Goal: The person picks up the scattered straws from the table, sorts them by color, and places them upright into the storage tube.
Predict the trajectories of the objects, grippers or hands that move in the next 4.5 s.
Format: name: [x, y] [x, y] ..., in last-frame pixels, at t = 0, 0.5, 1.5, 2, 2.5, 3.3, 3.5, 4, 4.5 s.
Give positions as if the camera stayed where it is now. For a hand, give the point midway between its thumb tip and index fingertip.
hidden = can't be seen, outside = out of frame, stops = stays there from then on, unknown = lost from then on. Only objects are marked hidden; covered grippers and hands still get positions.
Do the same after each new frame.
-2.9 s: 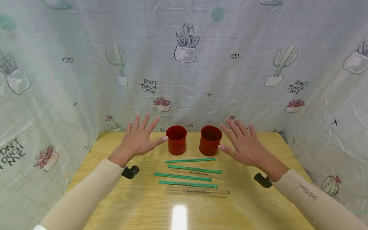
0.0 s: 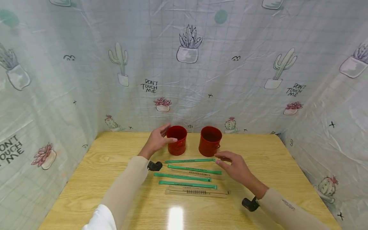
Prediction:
green wrapped straw: [190, 160] [190, 160] [190, 161] [191, 162] [192, 164] [189, 172] [190, 173] [192, 173] [200, 161]
right hand: [214, 159] [213, 160] [206, 161] [205, 161] [206, 164] [207, 169] [208, 171] [211, 179] [210, 169]

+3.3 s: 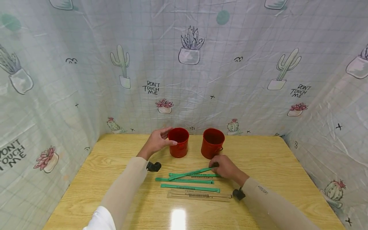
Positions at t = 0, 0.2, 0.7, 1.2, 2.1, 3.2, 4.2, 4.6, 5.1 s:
green wrapped straw: [193, 173] [193, 175] [195, 174] [203, 162] [197, 125] [183, 110] [178, 116] [171, 132] [171, 139]
right hand: [210, 170] [211, 172] [214, 179] [213, 170] [198, 145] [181, 128] [177, 134] [178, 134] [184, 143]

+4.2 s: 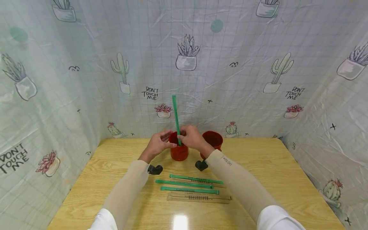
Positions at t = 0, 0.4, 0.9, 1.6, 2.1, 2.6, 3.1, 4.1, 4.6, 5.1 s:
green wrapped straw: [177, 120] [170, 135] [170, 142] stops
green wrapped straw: [197, 179] [197, 179] [197, 179] [197, 179] [197, 179] [197, 179] [197, 179] [196, 179] [196, 178] [198, 159]
right hand: [176, 137] [177, 138] [183, 145] [203, 171] [210, 178] [215, 179] [214, 181] [213, 182] [213, 181] [212, 176]

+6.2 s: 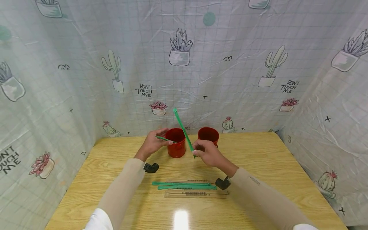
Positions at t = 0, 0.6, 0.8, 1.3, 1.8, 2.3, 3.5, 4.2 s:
green wrapped straw: [185, 132] [178, 120] [178, 118] [172, 121] [166, 132] [170, 142] stops
right hand: [192, 153] [182, 141] [179, 138] [176, 137] [174, 143] [178, 143] [199, 183] [200, 185]

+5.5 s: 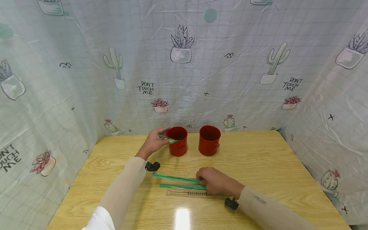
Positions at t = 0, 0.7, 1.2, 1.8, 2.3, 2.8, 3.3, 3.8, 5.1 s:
green wrapped straw: [181, 179] [188, 158] [190, 145] [185, 136] [182, 128] [182, 123] [182, 118] [179, 118] [184, 139]
right hand: [199, 183] [200, 172] [195, 164] [188, 156] [184, 150] [182, 143] [180, 137] [178, 134] [183, 140]

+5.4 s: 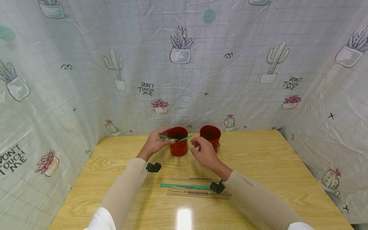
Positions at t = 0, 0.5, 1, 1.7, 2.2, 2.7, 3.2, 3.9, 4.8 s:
green wrapped straw: [190, 187] [190, 187] [190, 186] [190, 187] [192, 182] [199, 146] [191, 126] [185, 122] [186, 137]
right hand: [189, 146] [197, 180] [203, 188] [205, 192] [210, 187] [202, 162] [187, 140] [180, 133] [195, 145]

